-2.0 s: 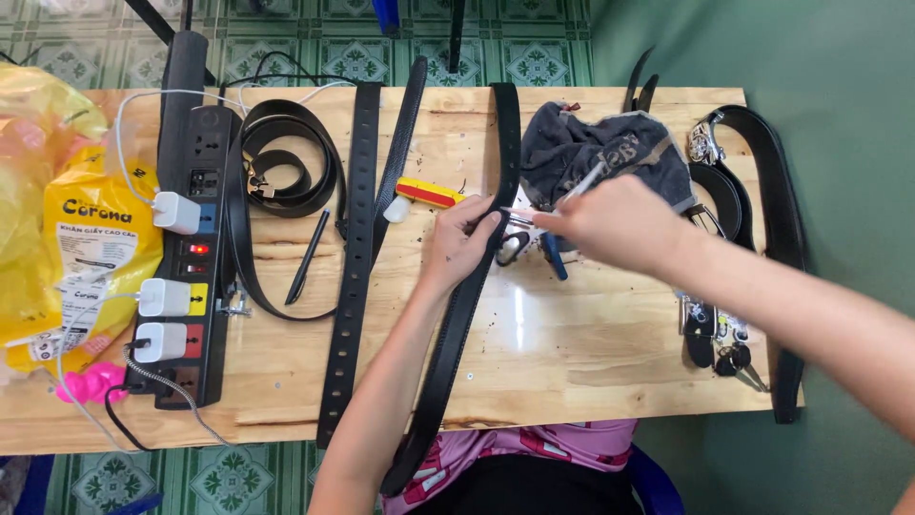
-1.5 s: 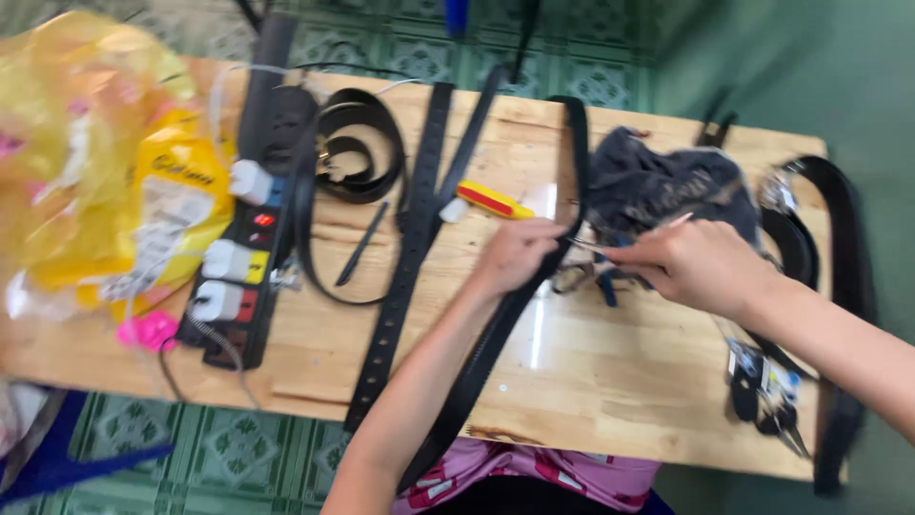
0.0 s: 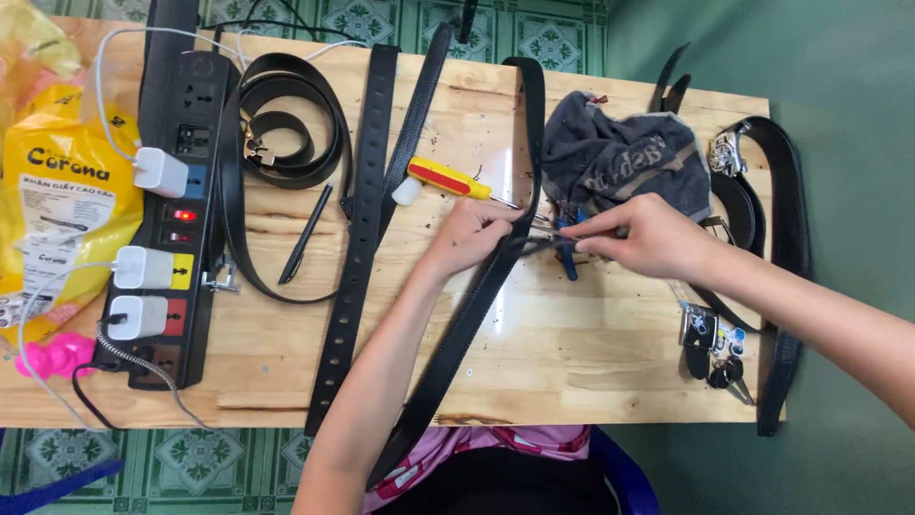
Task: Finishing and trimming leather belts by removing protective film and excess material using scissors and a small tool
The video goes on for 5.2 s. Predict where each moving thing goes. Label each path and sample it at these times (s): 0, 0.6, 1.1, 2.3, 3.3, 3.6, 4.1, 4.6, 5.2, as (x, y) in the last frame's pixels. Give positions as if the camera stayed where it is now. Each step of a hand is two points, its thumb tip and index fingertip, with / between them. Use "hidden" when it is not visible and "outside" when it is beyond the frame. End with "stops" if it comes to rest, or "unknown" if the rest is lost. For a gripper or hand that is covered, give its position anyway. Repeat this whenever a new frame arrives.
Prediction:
black-handled scissors: (563, 239) (571, 242) (561, 236) (559, 244) (559, 243) (559, 248) (574, 238) (600, 230) (611, 238)
left hand: (510, 226)/(530, 216) (511, 227)/(530, 216) (510, 227)/(532, 218) (500, 222)/(521, 221) (501, 215)/(522, 217) (505, 215)/(523, 219) (506, 206)/(518, 197) (531, 207)/(536, 190) (530, 224)/(532, 202)
right hand: (581, 247)/(565, 232) (575, 249)/(564, 230) (577, 252)/(564, 235) (574, 254)/(558, 246) (567, 254)/(554, 242) (568, 258)/(553, 247) (577, 254)/(571, 235) (623, 232)/(608, 233) (622, 241)/(618, 234)

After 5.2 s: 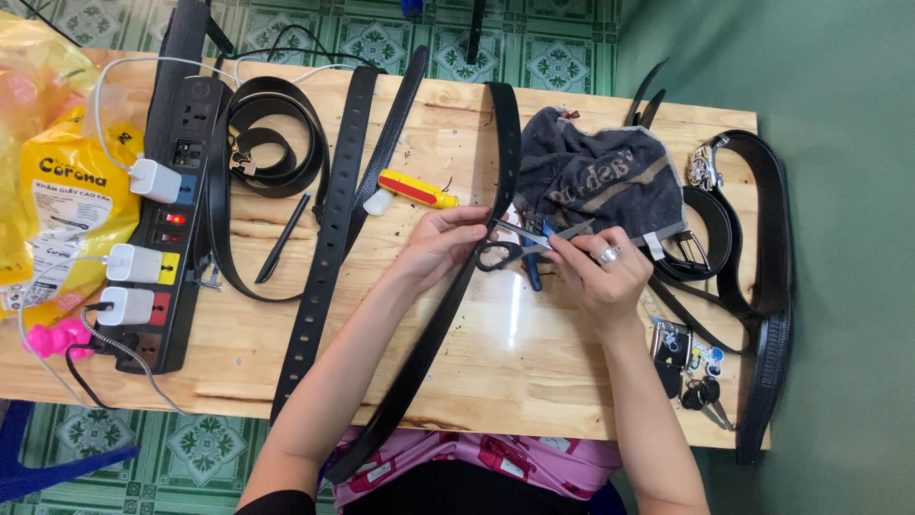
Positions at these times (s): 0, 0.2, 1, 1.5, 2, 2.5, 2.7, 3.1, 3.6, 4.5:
long black leather belt strap: (463, 279) (458, 278) (447, 285) (447, 282) (446, 284) (447, 283) (443, 284) (439, 283) (446, 283) (435, 293)
black-handled scissors: (545, 243) (539, 246) (530, 248) (531, 230) (537, 255) (530, 251) (520, 245) (523, 245) (526, 236) (511, 243)
left hand: (486, 231)/(491, 210) (483, 233)/(486, 209) (484, 240)/(483, 206) (481, 229)/(474, 197) (481, 242)/(480, 206) (482, 250)/(481, 211) (476, 234)/(473, 200) (476, 239)/(470, 199) (479, 240)/(472, 202) (467, 237)/(461, 197)
right hand: (553, 246)/(554, 240) (547, 250)/(546, 247) (543, 255)/(537, 249) (547, 253)/(544, 237) (545, 270)/(549, 268) (565, 246)/(554, 236) (533, 260)/(553, 243) (532, 258)/(530, 254) (535, 258)/(545, 241) (524, 237)/(525, 239)

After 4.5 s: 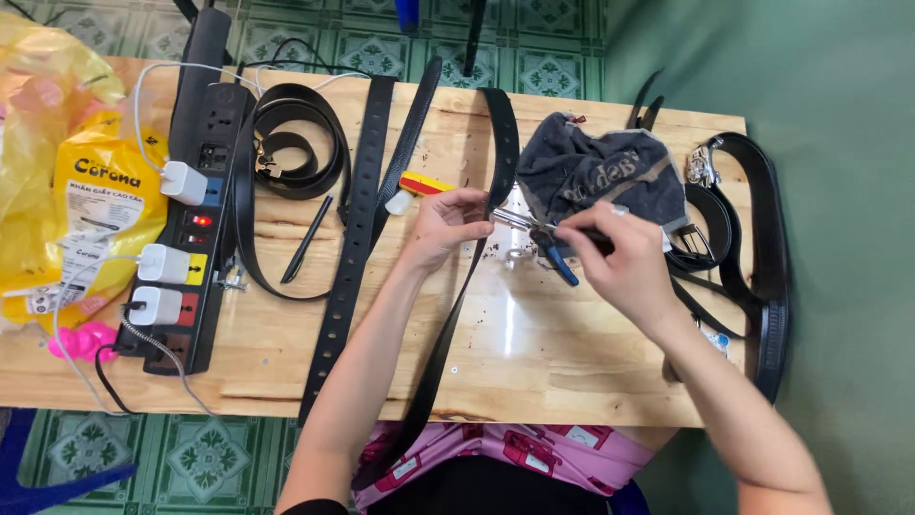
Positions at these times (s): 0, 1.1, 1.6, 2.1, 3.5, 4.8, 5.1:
long black leather belt strap: (465, 286) (464, 291) (462, 291) (462, 290) (463, 289) (475, 282) (490, 275)
black-handled scissors: (548, 232) (539, 239) (543, 240) (541, 243) (540, 247) (624, 189) (616, 184)
left hand: (496, 232)/(489, 195) (503, 236)/(500, 200) (502, 239)/(499, 200) (503, 239)/(500, 201) (502, 241)/(503, 203) (506, 228)/(510, 212) (509, 240)/(515, 229)
right hand: (560, 226)/(561, 228) (550, 266)/(562, 237) (584, 234)/(570, 229) (571, 254)/(555, 253) (570, 255)/(559, 248) (627, 212)/(640, 209) (580, 220)/(597, 242)

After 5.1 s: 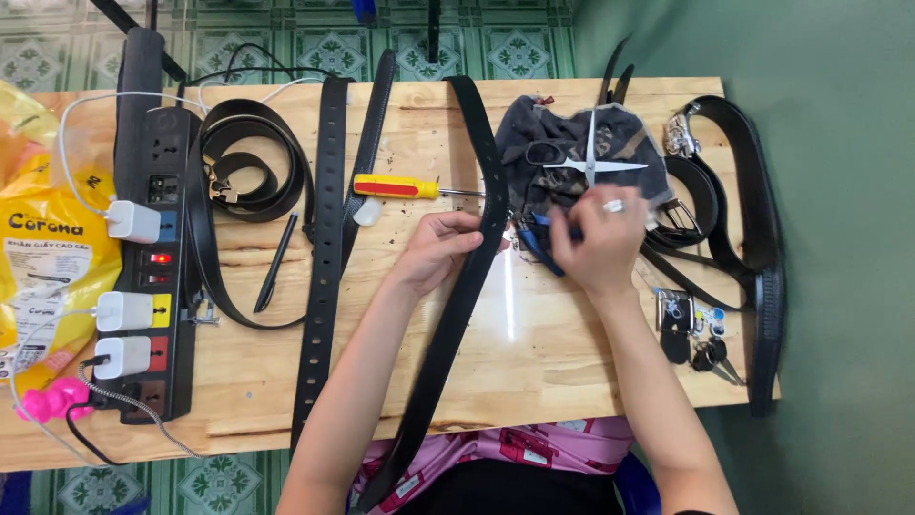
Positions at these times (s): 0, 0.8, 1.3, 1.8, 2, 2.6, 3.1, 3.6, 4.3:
long black leather belt strap: (469, 279) (470, 265) (467, 266) (465, 266) (466, 267) (467, 267) (469, 267) (465, 267) (452, 272)
left hand: (485, 240)/(490, 227) (486, 235)/(490, 227) (485, 239)/(491, 230) (487, 239)/(492, 228) (484, 238)/(488, 228) (481, 233)/(489, 225) (482, 229)/(491, 224) (475, 221)/(482, 218) (476, 225)/(484, 199)
right hand: (557, 208)/(577, 230) (535, 244)/(547, 232) (528, 244)/(539, 232) (519, 243)/(528, 233) (521, 246)/(528, 235) (537, 244)/(552, 221) (532, 233)/(549, 224) (521, 235)/(536, 224) (533, 234)/(550, 221)

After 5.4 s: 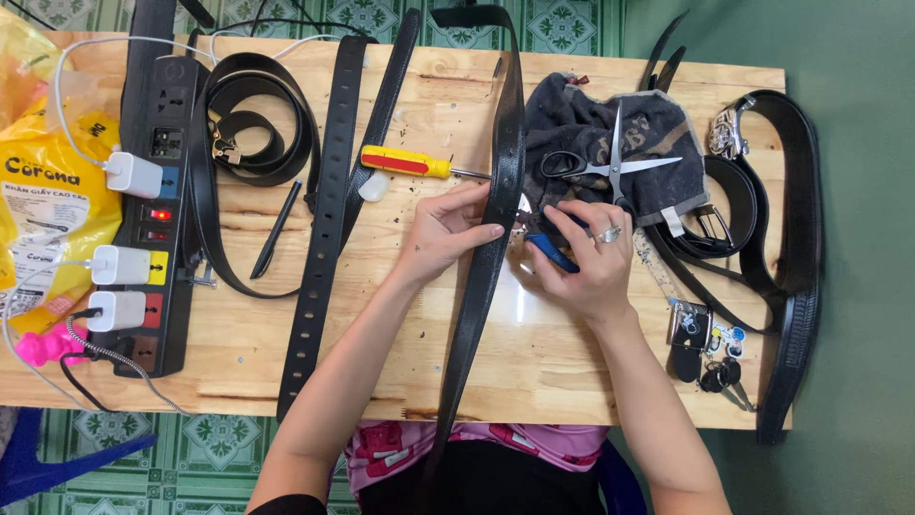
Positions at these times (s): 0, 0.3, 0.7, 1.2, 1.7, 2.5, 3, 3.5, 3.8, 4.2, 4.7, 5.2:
long black leather belt strap: (490, 246) (489, 245) (452, 242) (462, 267) (467, 270) (443, 263) (444, 261) (441, 259) (432, 256) (429, 258) (396, 272) (384, 265)
blue-handled cutting pliers: (546, 243) (550, 240) (524, 249) (541, 237) (546, 236) (546, 236) (552, 235) (537, 240) (521, 248) (520, 245) (508, 241) (526, 249)
yellow and red screwdriver: (425, 166) (425, 166) (425, 166) (425, 166) (425, 166) (425, 166) (425, 166) (425, 166) (425, 166) (425, 166) (425, 166) (456, 169)
left hand: (506, 232)/(498, 178) (511, 226)/(503, 174) (466, 184)/(463, 153) (492, 215)/(490, 166) (498, 219)/(497, 175) (482, 212)/(502, 203) (469, 189)/(502, 205) (455, 182)/(488, 215) (456, 180)/(467, 199) (452, 180)/(462, 191) (398, 160)/(422, 165) (390, 164)/(396, 160)
right hand: (529, 237)/(545, 210) (536, 232)/(555, 203) (511, 253)/(519, 233) (524, 242)/(538, 214) (532, 230)/(548, 206) (532, 229)/(548, 204) (539, 227)/(557, 204) (522, 240)/(533, 220) (510, 257)/(516, 235) (526, 243)/(528, 234) (476, 250)/(475, 233) (448, 197)/(435, 169)

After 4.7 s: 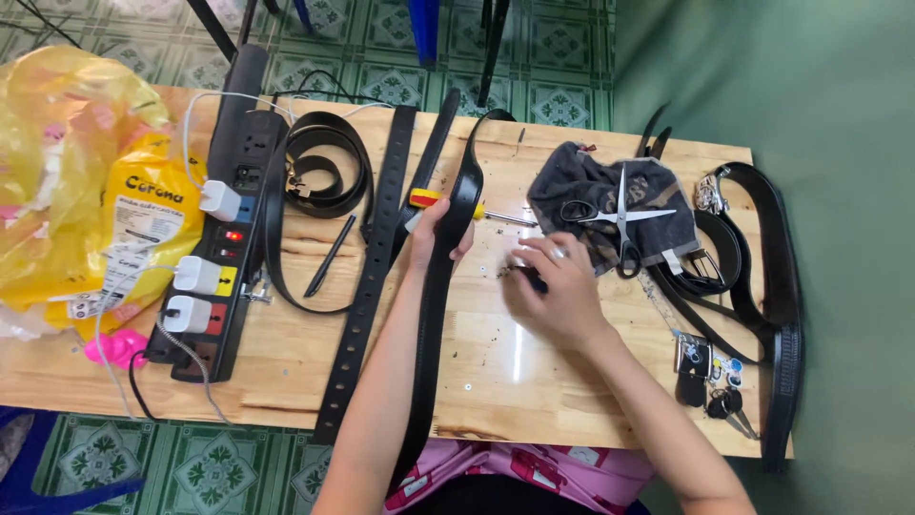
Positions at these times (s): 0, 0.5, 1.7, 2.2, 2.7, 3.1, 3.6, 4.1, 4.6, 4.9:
long black leather belt strap: (436, 293) (429, 285) (485, 277) (478, 281) (472, 278) (473, 278) (473, 280) (475, 276) (474, 280) (471, 282)
yellow and red screwdriver: (440, 203) (484, 212) (611, 270) (602, 252) (565, 248) (568, 255) (572, 256) (569, 255) (565, 252) (564, 263)
left hand: (446, 199)/(464, 204) (442, 200)/(447, 197) (519, 233)/(528, 218) (511, 226)/(517, 213) (491, 211)/(496, 189) (497, 223)/(503, 194) (496, 225)/(508, 199) stops
right hand: (514, 270)/(514, 256) (485, 231)/(476, 207) (593, 252)/(613, 253) (633, 241)/(641, 234) (568, 250)/(587, 234) (578, 255)/(582, 240) (578, 257)/(584, 236) (578, 253)/(582, 235) (580, 253)/(582, 241) (573, 265)/(572, 250)

